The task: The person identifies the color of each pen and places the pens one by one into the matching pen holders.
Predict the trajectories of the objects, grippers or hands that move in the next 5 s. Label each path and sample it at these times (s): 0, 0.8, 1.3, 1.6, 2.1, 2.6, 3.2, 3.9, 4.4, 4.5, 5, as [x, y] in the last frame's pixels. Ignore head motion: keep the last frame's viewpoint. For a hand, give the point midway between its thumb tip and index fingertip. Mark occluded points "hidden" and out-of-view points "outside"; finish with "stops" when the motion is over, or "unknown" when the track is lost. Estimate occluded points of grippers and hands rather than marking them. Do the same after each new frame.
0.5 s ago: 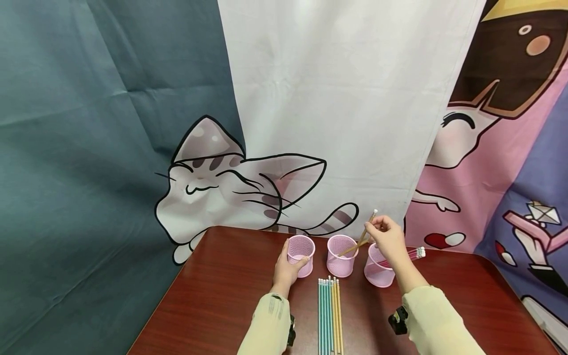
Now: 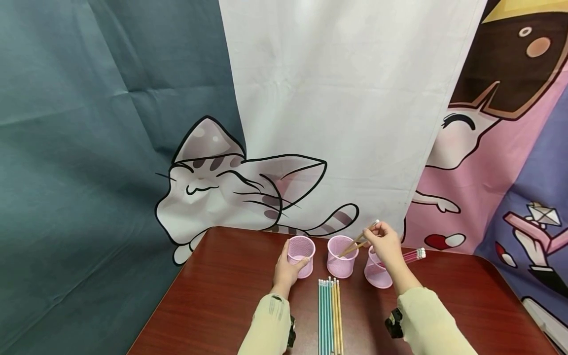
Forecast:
right hand: [368, 232] [361, 248] [363, 249] [364, 252] [358, 262] [345, 288] [344, 301] stops

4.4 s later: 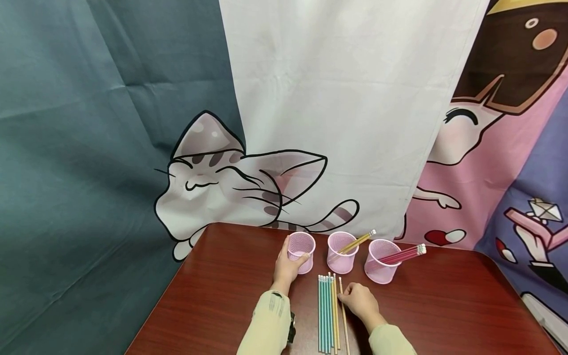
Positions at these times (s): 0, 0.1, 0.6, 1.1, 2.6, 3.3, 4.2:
yellow pencil: [344, 316] [344, 316] [349, 317] [349, 317] [352, 293] [351, 273] [354, 247]
right hand: [344, 300] [344, 301] [346, 301] [346, 301] [348, 275] [349, 255] [355, 232]

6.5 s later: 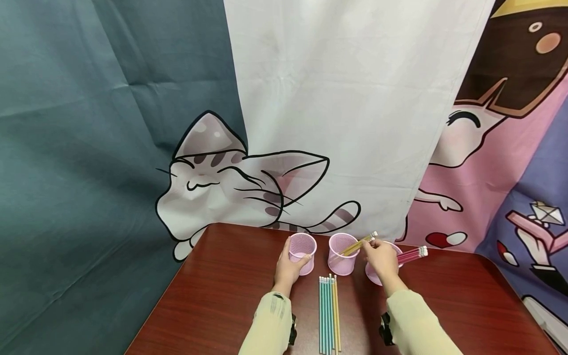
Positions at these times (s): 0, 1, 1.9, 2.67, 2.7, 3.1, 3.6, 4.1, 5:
yellow pencil: [338, 313] [338, 313] [338, 313] [343, 314] [343, 313] [344, 314] [353, 313] [356, 305] [354, 283]
right hand: [365, 247] [355, 269] [341, 298] [344, 300] [344, 300] [347, 302] [348, 299] [344, 292] [342, 274]

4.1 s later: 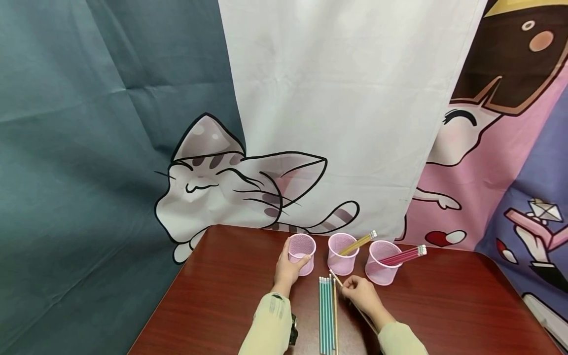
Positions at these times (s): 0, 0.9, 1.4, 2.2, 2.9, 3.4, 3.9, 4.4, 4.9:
yellow pencil: [356, 305] [353, 282] [355, 262] [359, 250] [352, 235] [353, 230] [351, 238] [357, 243] [356, 242]
right hand: [344, 292] [341, 273] [345, 254] [347, 237] [352, 227] [356, 223] [359, 235] [361, 250] [358, 257]

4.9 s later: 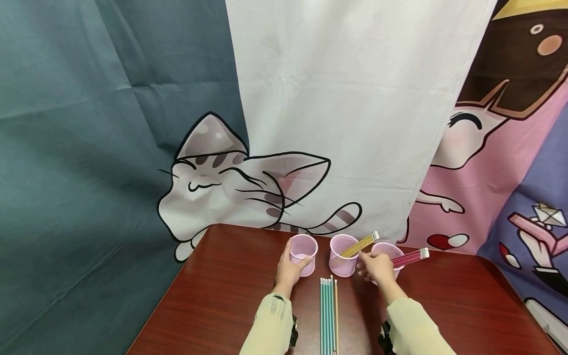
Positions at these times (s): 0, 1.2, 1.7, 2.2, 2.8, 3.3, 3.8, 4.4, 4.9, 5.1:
yellow pencil: [337, 318] [337, 318] [339, 318] [345, 318] [346, 319] [350, 317] [349, 307] [348, 295] [349, 281] [350, 276]
right hand: [360, 259] [340, 305] [342, 305] [343, 307] [344, 306] [344, 303] [342, 294] [342, 279] [344, 265] [346, 260]

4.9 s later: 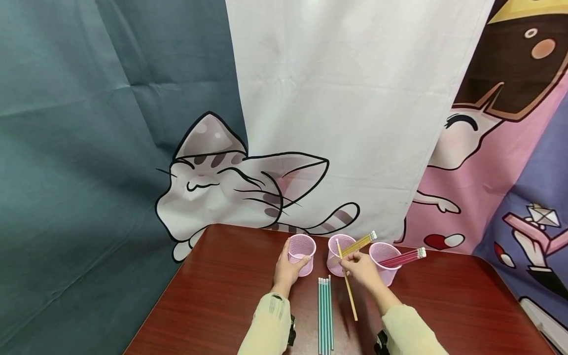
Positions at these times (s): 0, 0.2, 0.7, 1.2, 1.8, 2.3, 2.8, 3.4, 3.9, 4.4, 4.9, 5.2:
yellow pencil: [347, 280] [348, 276] [346, 266] [348, 257] [352, 247] [356, 240] stops
right hand: [342, 264] [344, 260] [347, 251] [351, 245] [360, 238] [365, 234] [367, 238] [364, 250] [363, 253] [373, 261] [397, 269] [392, 263]

